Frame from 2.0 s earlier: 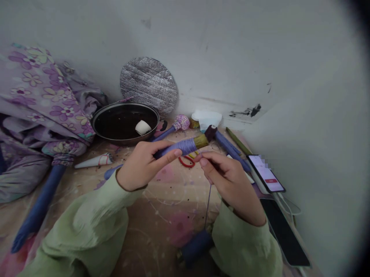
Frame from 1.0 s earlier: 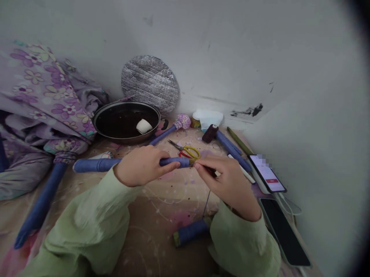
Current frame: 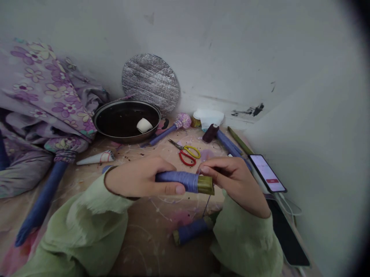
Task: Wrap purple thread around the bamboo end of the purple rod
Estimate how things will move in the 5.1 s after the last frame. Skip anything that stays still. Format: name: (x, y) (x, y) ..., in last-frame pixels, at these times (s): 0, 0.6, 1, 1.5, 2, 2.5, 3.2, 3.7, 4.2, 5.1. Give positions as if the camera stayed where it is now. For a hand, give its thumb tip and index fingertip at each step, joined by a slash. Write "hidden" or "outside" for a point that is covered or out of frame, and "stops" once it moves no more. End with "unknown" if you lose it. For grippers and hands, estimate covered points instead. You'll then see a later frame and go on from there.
purple thread-wrapped bamboo rod: (163, 178) (165, 155) (171, 159) (174, 165) (178, 167) (182, 172) (185, 157) (184, 168) (180, 177) (188, 166)
purple thread spool: (193, 230) (191, 228) (191, 227) (197, 248) (199, 249) (197, 248) (198, 241) (201, 246) stops
left hand: (186, 191)/(166, 191) (183, 154)/(167, 166) (190, 155)/(177, 168) (186, 144)/(182, 170) (188, 147)/(184, 171) (192, 159)/(193, 170) (198, 162)/(186, 158) (195, 163)/(198, 160) (200, 166)/(199, 159) (201, 169)/(201, 162)
right hand: (200, 168)/(196, 177) (197, 160)/(191, 167) (198, 161)/(191, 166) (207, 160)/(201, 165) (208, 161)/(200, 165) (208, 161)/(203, 169) (214, 157)/(206, 160) (213, 157)/(206, 161) (213, 158)/(206, 162) (214, 159)/(207, 165)

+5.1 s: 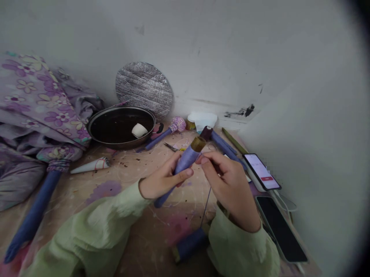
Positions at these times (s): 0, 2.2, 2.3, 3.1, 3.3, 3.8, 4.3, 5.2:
purple thread-wrapped bamboo rod: (180, 168) hidden (182, 168) (180, 171) (181, 175) (175, 167) (176, 172) (181, 182)
right hand: (203, 160)/(197, 167) (203, 161)/(199, 172) (203, 160)/(200, 171) (205, 159)/(206, 172) (208, 159)/(211, 173) (207, 158)/(202, 167) stops

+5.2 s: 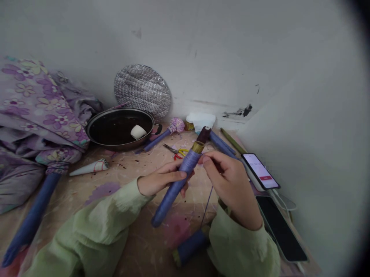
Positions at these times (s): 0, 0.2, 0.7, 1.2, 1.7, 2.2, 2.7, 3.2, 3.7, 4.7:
purple thread-wrapped bamboo rod: (179, 182) (175, 183) (172, 181) (178, 174) (178, 174) (173, 169) (177, 174) (173, 176) (181, 172) (176, 170)
purple thread spool: (192, 246) (192, 246) (189, 237) (190, 234) (189, 232) (191, 246) stops
left hand: (187, 175)/(194, 171) (189, 176)/(194, 167) (188, 170)/(188, 164) (187, 168)/(189, 165) (188, 167)/(189, 166) (189, 165)/(182, 160) (187, 168)/(190, 164) (191, 171)/(184, 164) (186, 171)/(192, 171) (191, 173)/(190, 162)

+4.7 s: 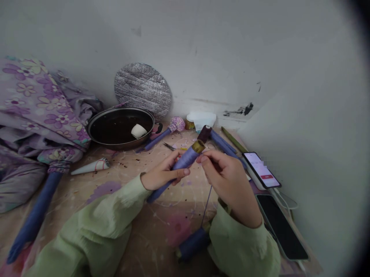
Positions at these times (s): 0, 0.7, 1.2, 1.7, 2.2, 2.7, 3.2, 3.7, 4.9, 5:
purple thread-wrapped bamboo rod: (177, 168) (173, 176) (171, 171) (172, 170) (178, 171) (174, 175) (170, 162) (172, 166) (176, 169) (177, 169)
purple thread spool: (194, 244) (192, 237) (191, 232) (191, 232) (191, 232) (191, 232) (192, 241) stops
left hand: (191, 172)/(191, 161) (188, 177)/(190, 165) (187, 166)/(190, 158) (190, 166)/(191, 161) (185, 165)/(190, 168) (190, 171)/(184, 165) (186, 159)/(180, 154) (179, 161)/(184, 160) (191, 170)/(184, 162) (190, 170)/(188, 162)

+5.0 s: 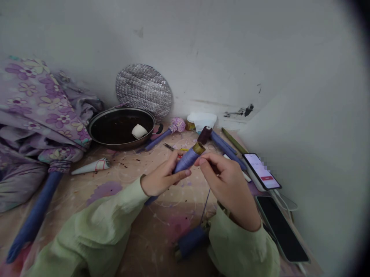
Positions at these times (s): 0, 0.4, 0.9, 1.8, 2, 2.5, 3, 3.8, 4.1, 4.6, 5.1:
purple thread-wrapped bamboo rod: (177, 169) (178, 170) (176, 166) (175, 180) (174, 174) (173, 166) (175, 161) (179, 163) (179, 162) (177, 164) (179, 166)
purple thread spool: (193, 241) (192, 241) (192, 243) (193, 243) (192, 241) (192, 235) (195, 248) stops
left hand: (190, 171)/(189, 163) (188, 171)/(186, 170) (191, 172)/(184, 164) (190, 174)/(184, 169) (189, 170)/(182, 166) (188, 163)/(182, 159) (189, 164)/(184, 163) (187, 165)/(189, 165) (188, 166)/(189, 164) (190, 169)/(182, 164) (187, 171)/(191, 161)

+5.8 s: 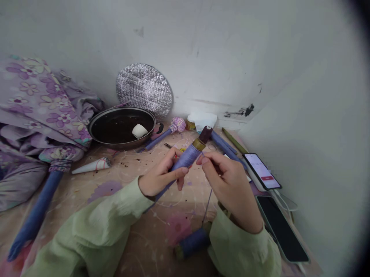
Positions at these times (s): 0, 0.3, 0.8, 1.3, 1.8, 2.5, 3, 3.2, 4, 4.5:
purple thread-wrapped bamboo rod: (176, 171) (175, 167) (178, 171) (175, 169) (178, 165) (180, 165) (175, 168) (176, 165) (178, 161) (176, 164)
purple thread spool: (193, 242) (193, 245) (192, 245) (193, 242) (194, 243) (193, 243) (193, 242) (192, 238) (191, 233) (190, 233)
left hand: (189, 169)/(185, 164) (189, 166)/(183, 161) (184, 166)/(192, 163) (185, 161)/(186, 162) (189, 165)/(188, 162) (184, 166)/(188, 167) (188, 167)/(181, 165) (188, 165)/(180, 163) (184, 162)/(189, 155) (188, 168)/(182, 164)
right hand: (204, 160)/(198, 168) (202, 160)/(195, 166) (202, 161)/(196, 169) (202, 160)/(196, 169) (203, 161)/(196, 169) (201, 162)/(195, 170) (203, 160)/(197, 169) (203, 160)/(196, 167) (197, 164)/(191, 172) (198, 162)/(193, 174)

